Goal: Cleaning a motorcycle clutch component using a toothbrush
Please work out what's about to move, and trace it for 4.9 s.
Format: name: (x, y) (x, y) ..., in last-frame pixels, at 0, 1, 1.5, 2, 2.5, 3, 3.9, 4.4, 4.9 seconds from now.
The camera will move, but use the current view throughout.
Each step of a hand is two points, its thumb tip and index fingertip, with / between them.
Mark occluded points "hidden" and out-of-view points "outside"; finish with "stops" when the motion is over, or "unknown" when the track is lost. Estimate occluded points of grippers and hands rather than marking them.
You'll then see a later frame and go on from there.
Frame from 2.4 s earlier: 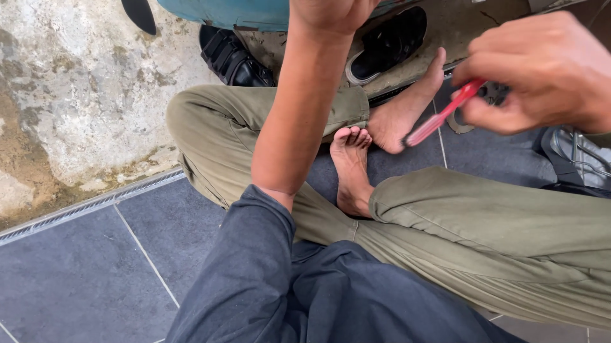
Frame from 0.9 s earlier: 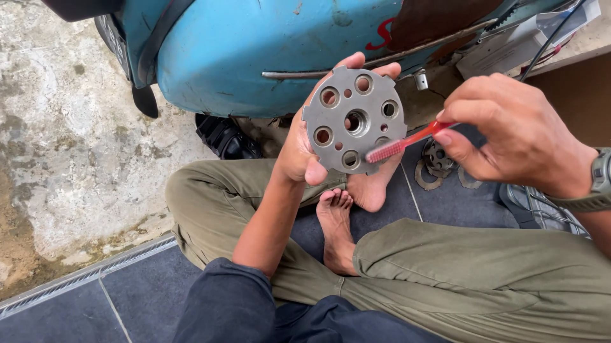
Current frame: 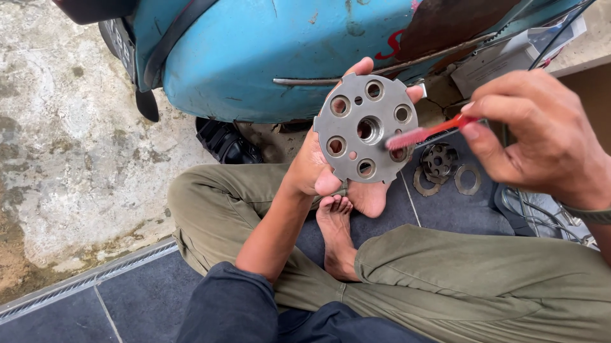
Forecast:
round metal clutch plate with holes: (367, 129) (370, 128) (362, 131) (366, 126) (396, 163) (409, 177) (393, 160) (406, 176) (416, 188)
red toothbrush: (447, 126) (447, 125) (442, 106) (432, 90) (479, 131) (482, 162) (459, 136) (480, 134) (488, 150)
left hand: (327, 191)/(369, 62) (331, 172)/(364, 58) (342, 147)/(350, 65) (352, 143)/(346, 61) (395, 185)/(380, 89) (404, 201)/(398, 99) (386, 185)/(372, 91) (397, 199)/(386, 106) (407, 220)/(395, 117)
right hand: (467, 120)/(475, 108) (465, 121)/(472, 110) (462, 105)/(459, 88) (457, 87)/(447, 73) (497, 133)/(487, 119) (504, 156)/(492, 144) (485, 126)/(473, 117) (504, 126)/(491, 120) (507, 146)/(495, 135)

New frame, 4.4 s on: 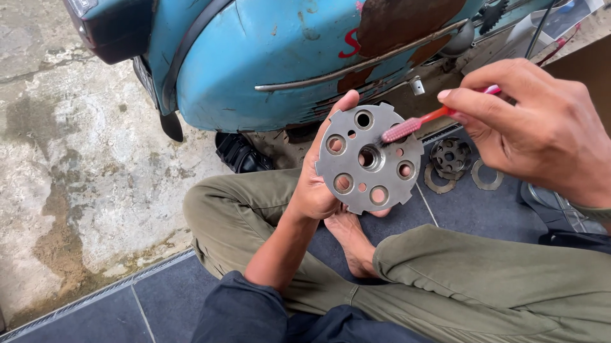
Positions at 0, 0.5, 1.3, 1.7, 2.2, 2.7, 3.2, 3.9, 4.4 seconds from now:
round metal clutch plate with holes: (368, 157) (374, 166) (316, 127) (327, 106) (324, 119) (322, 97) (334, 108) (390, 73) (382, 97)
red toothbrush: (440, 112) (446, 125) (389, 96) (402, 80) (399, 83) (399, 60) (399, 55) (465, 12) (445, 58)
left hand: (356, 176)/(349, 97) (363, 194)/(353, 105) (300, 145)/(290, 75) (315, 124)/(306, 66) (313, 133)/(298, 77) (306, 114)/(296, 51) (319, 127)/(303, 64) (382, 119)/(344, 42) (382, 137)/(340, 70)
right hand: (463, 102)/(444, 97) (463, 120)/(448, 110) (419, 77)/(393, 70) (422, 75)/(398, 65) (423, 74)/(400, 64) (420, 38)/(398, 35) (407, 46)/(397, 35) (471, 3)/outside (456, 50)/(451, 36)

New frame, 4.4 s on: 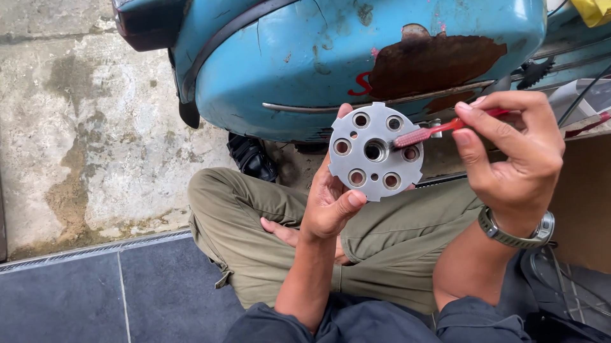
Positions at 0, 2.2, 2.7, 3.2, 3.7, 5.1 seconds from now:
round metal clutch plate with holes: (375, 151) (338, 149) (358, 151) (357, 148) (368, 150) (385, 155)
red toothbrush: (451, 126) (571, 19) (430, 128) (436, 129) (438, 136) (454, 134)
left hand: (360, 195)/(345, 111) (320, 191)/(312, 113) (342, 188)/(338, 137) (341, 184)/(340, 132) (348, 186)/(348, 136) (364, 190)/(371, 146)
right hand: (463, 121)/(462, 105) (558, 26)/(534, 28) (433, 126)/(437, 96) (447, 132)/(450, 97) (446, 138)/(441, 108) (468, 138)/(475, 135)

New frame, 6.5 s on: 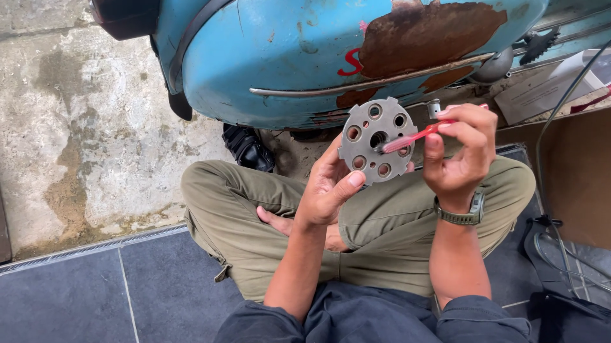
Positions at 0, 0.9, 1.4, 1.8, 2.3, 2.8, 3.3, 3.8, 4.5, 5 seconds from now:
red toothbrush: (430, 130) (436, 127) (433, 127) (441, 123) (430, 128) (444, 123) (434, 128) (438, 127) (427, 130) (438, 123)
right hand: (438, 136)/(445, 130) (445, 131)/(452, 125) (444, 130)/(450, 125) (451, 128)/(458, 123) (438, 133)/(445, 127) (454, 128)/(462, 122) (440, 132)/(447, 128) (450, 130)/(457, 125) (436, 133)/(442, 130) (450, 127)/(455, 122)

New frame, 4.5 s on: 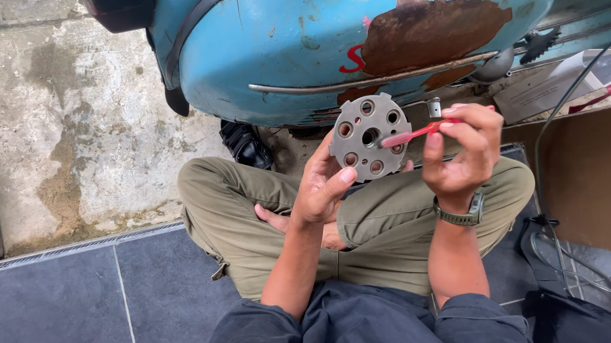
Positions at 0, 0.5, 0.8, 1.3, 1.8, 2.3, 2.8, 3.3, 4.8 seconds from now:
red toothbrush: (430, 129) (441, 122) (441, 122) (437, 124) (433, 125) (443, 121) (430, 127) (447, 119) (431, 128)
right hand: (439, 132)/(444, 129) (453, 126)/(458, 121) (454, 126)/(459, 122) (449, 130)/(453, 124) (444, 131)/(448, 125) (459, 127)/(462, 120) (435, 139)/(443, 129) (456, 129)/(464, 120) (443, 137)/(447, 127)

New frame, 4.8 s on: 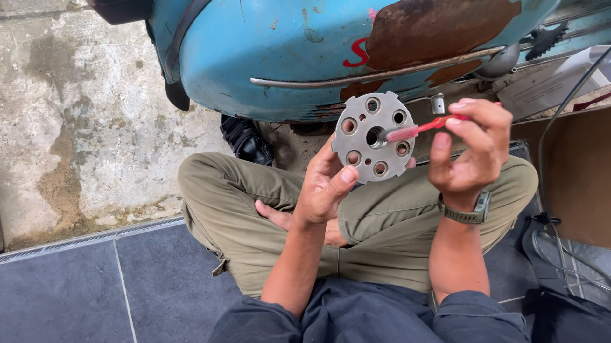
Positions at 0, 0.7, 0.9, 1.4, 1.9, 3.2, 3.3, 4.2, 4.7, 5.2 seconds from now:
round metal clutch plate with holes: (374, 136) (375, 137) (376, 137) (374, 137) (388, 148) (384, 301) (389, 306) (387, 282) (383, 206) (389, 100)
red toothbrush: (434, 124) (444, 118) (434, 123) (446, 117) (445, 134) (449, 313) (451, 321) (458, 304) (472, 209) (496, 57)
left hand: (352, 172)/(361, 123) (353, 173)/(365, 125) (355, 172)/(367, 125) (352, 173)/(362, 125) (364, 186)/(375, 133) (349, 315)/(369, 290) (356, 318)/(376, 292) (342, 313)/(370, 244) (325, 250)/(356, 179) (327, 181)/outside
right hand: (447, 133)/(451, 123) (456, 125)/(458, 119) (444, 131)/(448, 123) (460, 123)/(461, 118) (467, 140)/(467, 135) (457, 312)/(456, 311) (459, 321)/(456, 319) (476, 305)/(476, 307) (497, 205)/(503, 205) (529, 31)/(518, 25)

